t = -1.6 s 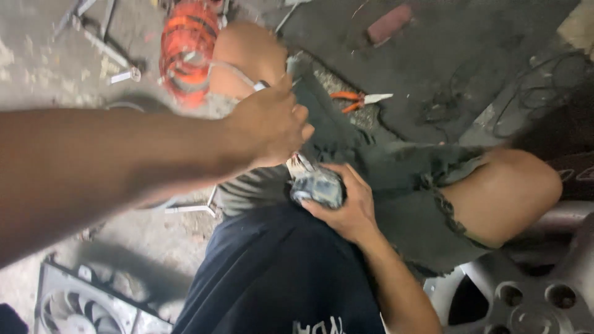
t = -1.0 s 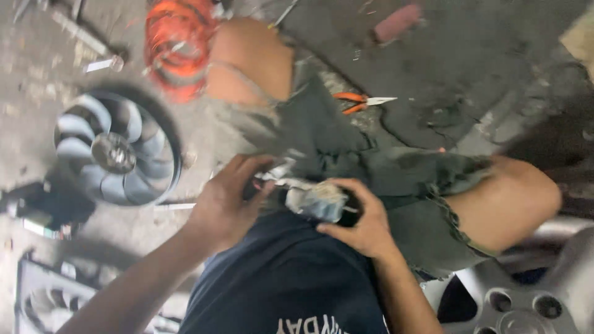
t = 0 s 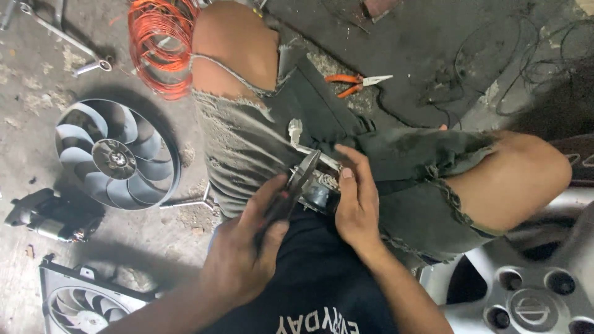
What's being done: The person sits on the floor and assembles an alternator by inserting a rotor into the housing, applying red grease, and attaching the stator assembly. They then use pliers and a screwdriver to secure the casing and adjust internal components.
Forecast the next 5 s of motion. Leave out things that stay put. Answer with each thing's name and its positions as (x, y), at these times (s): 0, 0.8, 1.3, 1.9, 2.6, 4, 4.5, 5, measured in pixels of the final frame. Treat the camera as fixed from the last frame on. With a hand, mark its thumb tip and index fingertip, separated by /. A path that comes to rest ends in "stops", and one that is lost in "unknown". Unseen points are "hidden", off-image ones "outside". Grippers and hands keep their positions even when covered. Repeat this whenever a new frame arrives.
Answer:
round metal motor with wire connector: (320, 192) (311, 193) (312, 183) (309, 188) (307, 179) (321, 189) (318, 178) (326, 190)
dark-handled pliers: (291, 193) (281, 208) (276, 176) (274, 188) (256, 164) (290, 200) (284, 166) (269, 183)
left hand: (283, 223)/(279, 179) (277, 232)/(286, 190) (269, 226)/(278, 177) (269, 216)/(266, 190) (253, 204)/(248, 175) (282, 216)/(296, 172) (286, 203)/(294, 163) (269, 192)/(291, 167)
right hand: (348, 170)/(336, 149) (345, 179)/(331, 175) (344, 174)/(331, 172) (328, 182)/(323, 178) (314, 190)/(326, 173) (306, 210)/(331, 170) (309, 210)/(336, 167) (327, 217)/(342, 172)

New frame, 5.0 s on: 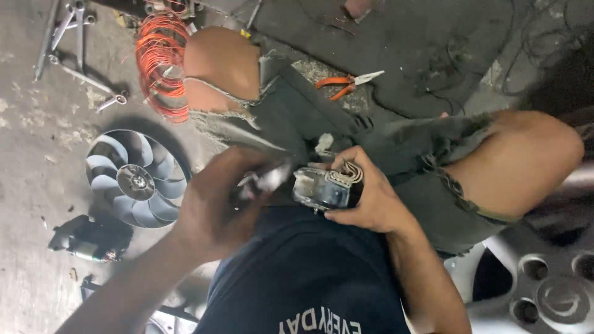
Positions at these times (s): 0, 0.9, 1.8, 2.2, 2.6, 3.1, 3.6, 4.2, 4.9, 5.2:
round metal motor with wire connector: (323, 188) (315, 197) (315, 187) (313, 182) (313, 178) (312, 196) (305, 187) (310, 183) (313, 190) (308, 187)
dark-handled pliers: (257, 183) (278, 156) (290, 157) (295, 156) (298, 156) (253, 140) (254, 189) (244, 171) (227, 185) (227, 187)
left hand: (260, 191)/(276, 166) (267, 150)/(267, 155) (286, 144)/(279, 141) (279, 129)/(271, 132) (276, 130)/(276, 127) (215, 136)/(242, 119) (256, 205)/(255, 189) (247, 183)/(252, 174) (228, 184)/(238, 176) (263, 204)/(262, 194)
right hand: (326, 215)/(337, 170) (323, 221)/(320, 180) (310, 207)/(323, 167) (308, 202)/(324, 165) (308, 201)/(324, 163) (318, 221)/(339, 173) (316, 211)/(340, 134) (305, 211)/(318, 154) (304, 212)/(326, 169) (304, 212)/(325, 168)

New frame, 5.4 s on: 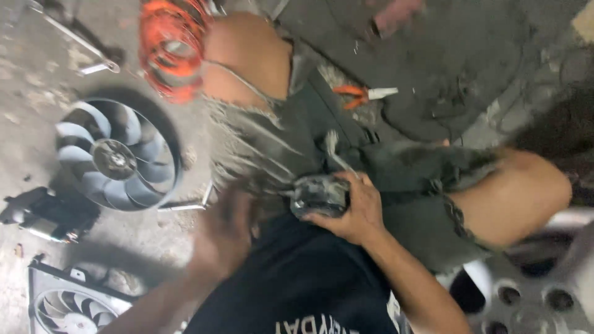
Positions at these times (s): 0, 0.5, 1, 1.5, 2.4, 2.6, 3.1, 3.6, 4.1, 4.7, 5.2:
round metal motor with wire connector: (320, 197) (322, 194) (322, 196) (324, 196) (319, 203) (319, 203) (319, 201) (320, 199) (321, 194) (334, 190) (401, 183)
dark-handled pliers: (243, 201) (273, 199) (279, 200) (284, 188) (267, 178) (271, 178) (273, 174) (278, 175) (282, 175) (214, 115) (197, 137)
left hand: (253, 198)/(250, 182) (262, 202)/(266, 188) (261, 198)/(264, 183) (291, 217)/(277, 191) (232, 174)/(269, 153) (227, 164)/(251, 158) (260, 158)/(262, 159) (284, 154)/(264, 151) (286, 154)/(261, 158) (216, 125)/(215, 107) (210, 157)/(205, 159)
right hand: (310, 216)/(336, 176) (310, 213)/(335, 172) (311, 211)/(338, 169) (316, 218)/(334, 174) (309, 231)/(324, 183) (308, 230)/(324, 184) (307, 222)/(327, 180) (309, 219)/(330, 178) (311, 214)/(334, 174) (327, 209)/(349, 168) (426, 170)/(371, 164)

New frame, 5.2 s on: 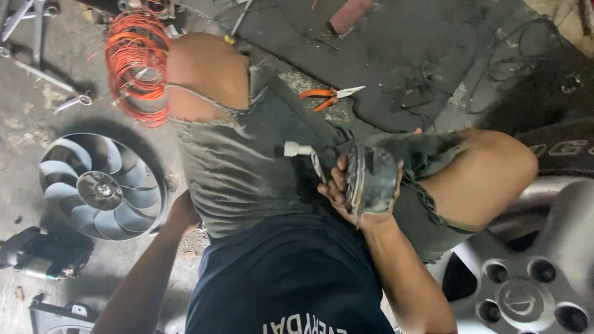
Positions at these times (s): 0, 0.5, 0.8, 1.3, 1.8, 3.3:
round metal motor with wire connector: (372, 180) (341, 173) (329, 165) (315, 176) stops
dark-handled pliers: (178, 160) (174, 172) (157, 139) (288, 168) (293, 169) (279, 138)
left hand: (198, 178)/(193, 180) (180, 169)/(174, 170) (166, 147)/(154, 139) (268, 171)/(297, 144) (288, 174)/(302, 149) (289, 159)/(299, 142)
right hand: (394, 164)/(342, 165) (384, 166)/(339, 153) (351, 148)/(350, 145) (333, 158)/(336, 154) (331, 157)/(334, 154) (328, 152)/(332, 156)

